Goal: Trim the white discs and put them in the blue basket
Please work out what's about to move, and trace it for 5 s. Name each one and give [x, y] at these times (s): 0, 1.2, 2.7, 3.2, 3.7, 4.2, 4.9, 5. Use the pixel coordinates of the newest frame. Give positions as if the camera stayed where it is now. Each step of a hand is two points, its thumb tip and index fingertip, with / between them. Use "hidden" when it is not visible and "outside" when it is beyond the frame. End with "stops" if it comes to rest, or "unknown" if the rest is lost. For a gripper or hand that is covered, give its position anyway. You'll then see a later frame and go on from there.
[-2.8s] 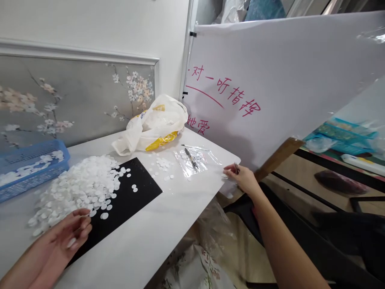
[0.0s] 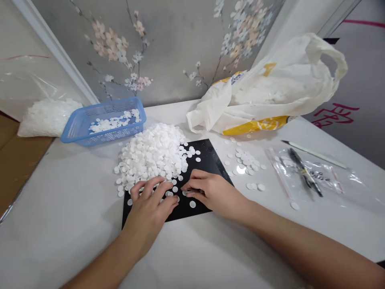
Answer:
small thread snips: [194, 191] [202, 190] [183, 209] [183, 209] [181, 204] [182, 210] stops
white disc: hidden [182, 205] [174, 210] stops
left hand: [174, 198]/[176, 202] [182, 208]/[191, 199] [177, 209]/[183, 214] [177, 208]/[183, 215] stops
right hand: [189, 192]/[182, 191] [183, 200]/[190, 208] [189, 211]/[174, 196] [189, 211]/[174, 197] [189, 208]/[176, 195] [189, 212]/[174, 199] stops

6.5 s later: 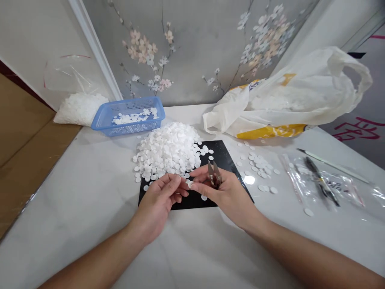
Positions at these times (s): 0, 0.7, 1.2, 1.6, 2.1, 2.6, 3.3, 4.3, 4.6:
small thread snips: [214, 174] [195, 186] [194, 189] [195, 189] [199, 184] [231, 170] [208, 186] [190, 182] [206, 168]
left hand: [181, 178]/[186, 184] [189, 184]/[188, 185] [188, 185]/[189, 189] [189, 186]/[190, 191] [190, 186]/[192, 188] [164, 169]/[166, 166] [178, 187]/[176, 196] [179, 185]/[181, 187] [182, 185]/[185, 186]
right hand: [191, 183]/[192, 177] [203, 188]/[190, 175] [202, 191]/[189, 178] [202, 192]/[189, 180] [206, 182]/[193, 174] [219, 172]/[216, 174] [202, 189]/[203, 189] [193, 182]/[190, 183] [197, 172]/[201, 177]

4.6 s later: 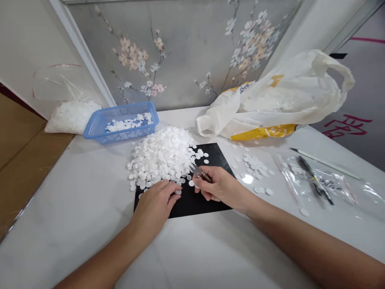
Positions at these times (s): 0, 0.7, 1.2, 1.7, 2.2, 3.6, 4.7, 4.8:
small thread snips: [202, 174] [203, 174] [206, 182] [204, 188] [199, 189] [186, 194] stops
left hand: [178, 194]/[181, 193] [176, 184]/[173, 190] [179, 187]/[176, 195] [183, 191]/[186, 198] [180, 190]/[182, 190] [182, 191]/[183, 198] stops
right hand: [192, 179]/[197, 185] [194, 185]/[192, 186] [189, 194]/[195, 195] [184, 194]/[185, 193] [194, 192]/[186, 172] [194, 198]/[182, 185] stops

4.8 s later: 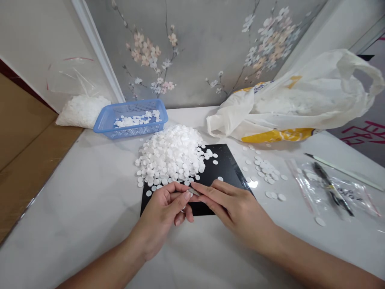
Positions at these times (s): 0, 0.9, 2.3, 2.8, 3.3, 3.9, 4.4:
blue plastic basket: [132, 119] [132, 119] [81, 100] [57, 167] [80, 162] stops
small thread snips: [197, 193] [184, 201] [224, 179] [222, 184] [218, 182] [192, 196] [193, 199]
white disc: hidden hidden [205, 181] [201, 188] [196, 194] [184, 194] [188, 198]
left hand: [193, 189]/[193, 196] [153, 172]/[158, 164] [83, 130]/[86, 130] [102, 169]/[102, 169] [199, 194]/[200, 194] [187, 192]/[191, 191] [190, 196]/[196, 199]
right hand: [206, 198]/[193, 184] [190, 196]/[175, 196] [208, 178]/[205, 182] [204, 186]/[200, 184] [198, 186]/[208, 191] [200, 199]/[186, 183] [200, 203]/[187, 188]

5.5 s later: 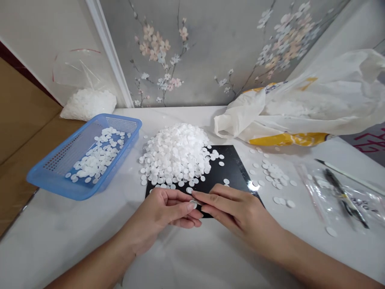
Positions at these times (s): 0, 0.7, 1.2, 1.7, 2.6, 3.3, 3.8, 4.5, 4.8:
small thread snips: [200, 203] [201, 204] [203, 196] [200, 199] [213, 183] [236, 173] [231, 178] [225, 184] [233, 176]
left hand: [197, 201]/[201, 205] [197, 202]/[201, 207] [197, 198]/[195, 200] [197, 198]/[195, 198] [195, 196]/[196, 196] [203, 202]/[201, 201] [202, 199]/[199, 205] stops
right hand: [208, 207]/[193, 194] [209, 208]/[194, 195] [211, 200]/[197, 188] [208, 205]/[194, 191] [219, 182]/[206, 172] [232, 181]/[228, 180] [229, 185]/[228, 187] [218, 185]/[218, 192] [228, 176]/[223, 182]

